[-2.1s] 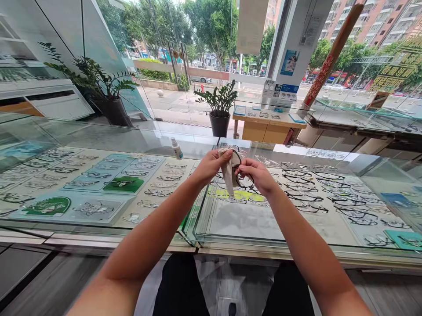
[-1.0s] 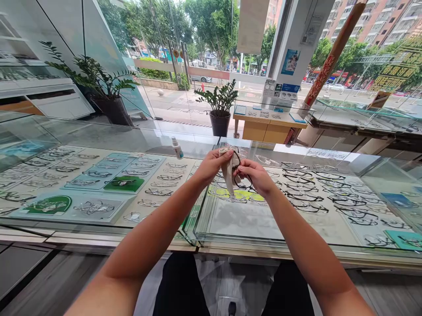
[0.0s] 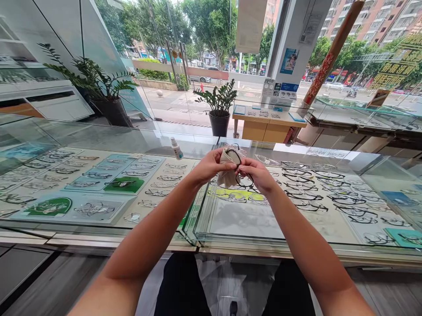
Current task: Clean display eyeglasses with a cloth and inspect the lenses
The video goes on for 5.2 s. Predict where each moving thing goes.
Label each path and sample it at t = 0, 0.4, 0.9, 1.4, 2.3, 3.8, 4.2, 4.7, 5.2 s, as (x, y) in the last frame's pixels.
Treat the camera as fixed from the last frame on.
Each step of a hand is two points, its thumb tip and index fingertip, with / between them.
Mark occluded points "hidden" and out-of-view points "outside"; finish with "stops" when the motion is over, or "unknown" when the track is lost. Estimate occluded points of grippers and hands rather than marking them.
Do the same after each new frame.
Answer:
black round-frame eyeglasses: (239, 168) (239, 168) (238, 168) (238, 167) (250, 157) (269, 145) (275, 145) (248, 158) (248, 162)
beige cleaning cloth: (228, 170) (228, 170) (228, 171) (228, 172) (231, 163) (241, 172) (218, 174) (180, 178) (180, 178)
left hand: (238, 167)/(235, 160) (239, 167)/(236, 162) (238, 154)/(231, 163) (241, 164)/(235, 161) (221, 145)/(230, 144) (231, 151)/(237, 152) (204, 139)/(201, 144) (241, 163)/(232, 140) (241, 168)/(234, 151)
right hand: (237, 167)/(242, 170) (238, 166)/(242, 170) (236, 168)/(241, 172) (237, 167)/(240, 172) (251, 154)/(253, 160) (264, 155)/(261, 159) (275, 148)/(270, 150) (252, 158)/(253, 164) (252, 159)/(251, 166)

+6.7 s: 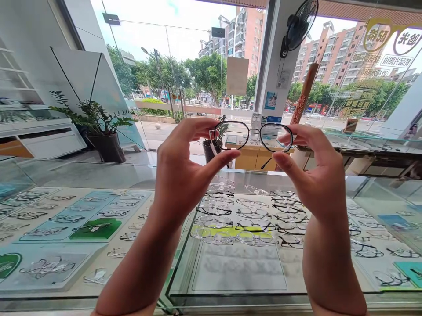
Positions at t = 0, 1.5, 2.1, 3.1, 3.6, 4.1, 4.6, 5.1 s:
black round-frame eyeglasses: (254, 136) (254, 143) (255, 144) (254, 144) (251, 144) (251, 143) (254, 146) (255, 147)
left hand: (243, 155)/(224, 126) (245, 161)/(229, 136) (244, 159)/(231, 137) (241, 155)/(228, 136) (238, 155)/(227, 135) (236, 155)/(226, 136) (245, 158)/(227, 139) (247, 159)/(228, 139)
right hand: (273, 152)/(282, 129) (269, 157)/(276, 137) (268, 156)/(275, 138) (267, 156)/(274, 138) (269, 155)/(273, 137) (267, 155)/(273, 136) (269, 155)/(274, 139) (269, 156)/(274, 140)

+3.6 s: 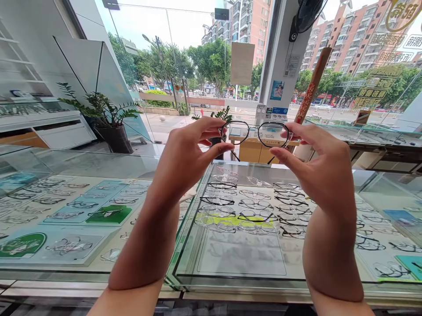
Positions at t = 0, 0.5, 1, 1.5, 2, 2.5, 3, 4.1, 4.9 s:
black round-frame eyeglasses: (254, 134) (253, 134) (257, 137) (257, 137) (257, 128) (252, 121) (252, 121) (252, 123) (253, 125)
left hand: (240, 146)/(229, 126) (238, 146)/(228, 127) (247, 149)/(229, 129) (249, 150)/(230, 129) (242, 141)/(226, 119) (243, 134)/(223, 103) (246, 132)/(221, 108) (243, 138)/(219, 107) (241, 145)/(222, 110)
right hand: (272, 147)/(277, 127) (270, 146)/(277, 127) (272, 146)/(278, 130) (272, 147)/(278, 131) (272, 144)/(278, 116) (266, 137)/(278, 114) (271, 138)/(279, 115) (293, 126)/(284, 124) (293, 129)/(287, 126)

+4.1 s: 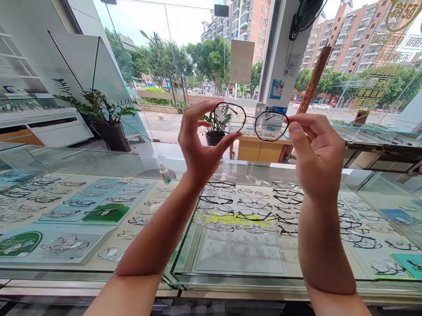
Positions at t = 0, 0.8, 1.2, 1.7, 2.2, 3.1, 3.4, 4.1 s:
black round-frame eyeglasses: (251, 121) (252, 124) (255, 126) (261, 137) (265, 140) (260, 145) (260, 150) (261, 135)
left hand: (241, 136)/(217, 105) (240, 144)/(220, 108) (247, 145)/(226, 105) (254, 153)/(244, 115) (258, 159)/(251, 119) (257, 156)/(251, 117) (255, 159)/(250, 119) (254, 138)/(247, 148)
right hand: (292, 125)/(283, 123) (292, 128)/(287, 125) (296, 129)/(292, 120) (274, 136)/(271, 134) (268, 142)/(265, 146) (264, 145)/(264, 150) (258, 149)/(259, 154) (262, 139)/(259, 143)

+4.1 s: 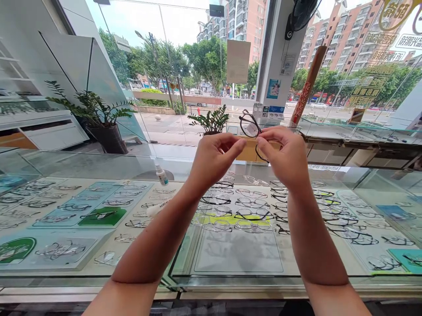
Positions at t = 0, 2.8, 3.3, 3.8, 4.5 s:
clear thin-frame eyeglasses: (254, 181) (259, 179) (258, 167) (228, 170) (236, 175)
left hand: (250, 138)/(243, 148) (250, 180)/(253, 179) (251, 168)/(250, 168) (232, 171)/(229, 173) (237, 175)/(235, 177)

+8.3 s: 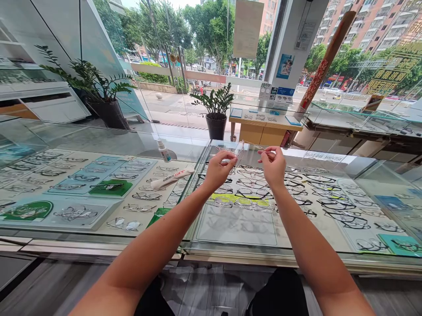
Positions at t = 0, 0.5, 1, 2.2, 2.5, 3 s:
clear thin-frame eyeglasses: (243, 154) (239, 155) (240, 158) (235, 145) (241, 150) (241, 156)
left hand: (238, 159)/(236, 161) (238, 158)/(236, 161) (239, 160)/(237, 162) (227, 150)/(225, 154) (234, 155)/(232, 158) (243, 162)/(239, 163)
right hand: (263, 152)/(265, 153) (247, 160)/(250, 163) (244, 164)/(245, 167) (256, 165)/(259, 165) (256, 166)/(258, 166) (254, 168)/(255, 168)

